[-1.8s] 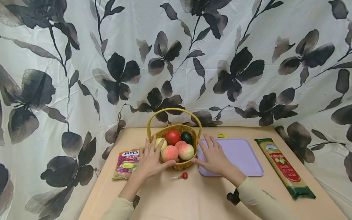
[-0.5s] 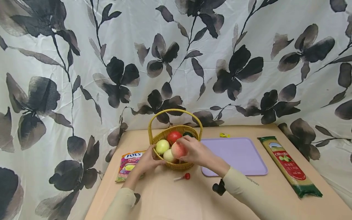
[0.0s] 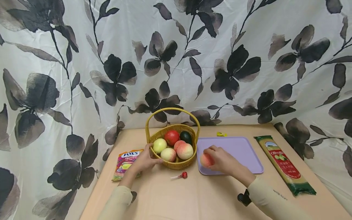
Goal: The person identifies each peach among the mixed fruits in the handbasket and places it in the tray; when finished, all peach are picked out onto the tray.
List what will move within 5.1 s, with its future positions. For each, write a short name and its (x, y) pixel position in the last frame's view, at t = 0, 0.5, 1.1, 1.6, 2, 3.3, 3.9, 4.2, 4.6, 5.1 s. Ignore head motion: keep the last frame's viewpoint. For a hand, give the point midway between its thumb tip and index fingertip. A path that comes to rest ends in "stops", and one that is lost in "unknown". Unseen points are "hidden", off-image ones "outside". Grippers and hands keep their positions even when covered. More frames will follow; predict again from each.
pale yellow and pink peach: (185, 152) (185, 152) (185, 152) (185, 152) (184, 152) (190, 149) (217, 152) (223, 159) (223, 165) (222, 165)
right hand: (205, 162) (201, 167) (202, 168) (192, 151) (175, 148) (186, 150) (215, 154) (221, 160) (220, 165) (219, 165)

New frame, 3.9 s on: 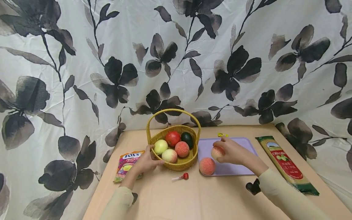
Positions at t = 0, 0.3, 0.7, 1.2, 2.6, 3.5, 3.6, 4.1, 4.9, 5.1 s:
pale yellow and pink peach: (218, 153) (224, 160) (224, 165) stops
right hand: (215, 154) (221, 161) (221, 166) (220, 166) (220, 167) (219, 168) (219, 168) (212, 161) (166, 153) (163, 155)

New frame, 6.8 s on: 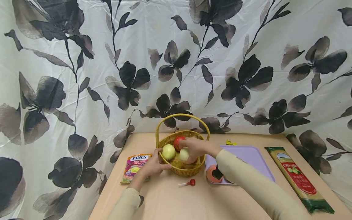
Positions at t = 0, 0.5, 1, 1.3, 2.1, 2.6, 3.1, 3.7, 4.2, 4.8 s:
pale yellow and pink peach: (186, 155) (220, 155) (244, 160) (253, 168) (252, 176) stops
right hand: (183, 158) (215, 156) (242, 160) (249, 167) (247, 175) (248, 175) unknown

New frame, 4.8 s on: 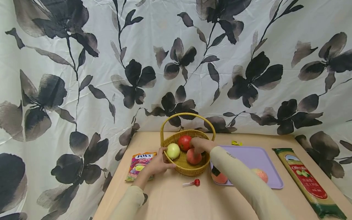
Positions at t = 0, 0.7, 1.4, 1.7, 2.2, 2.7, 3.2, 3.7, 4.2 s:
reddish-pink peach: (194, 156) (189, 158) (206, 152) (233, 154) (269, 163) (277, 173) (276, 177) stops
right hand: (193, 155) (185, 159) (204, 155) (231, 157) (267, 165) (275, 174) (271, 176) stops

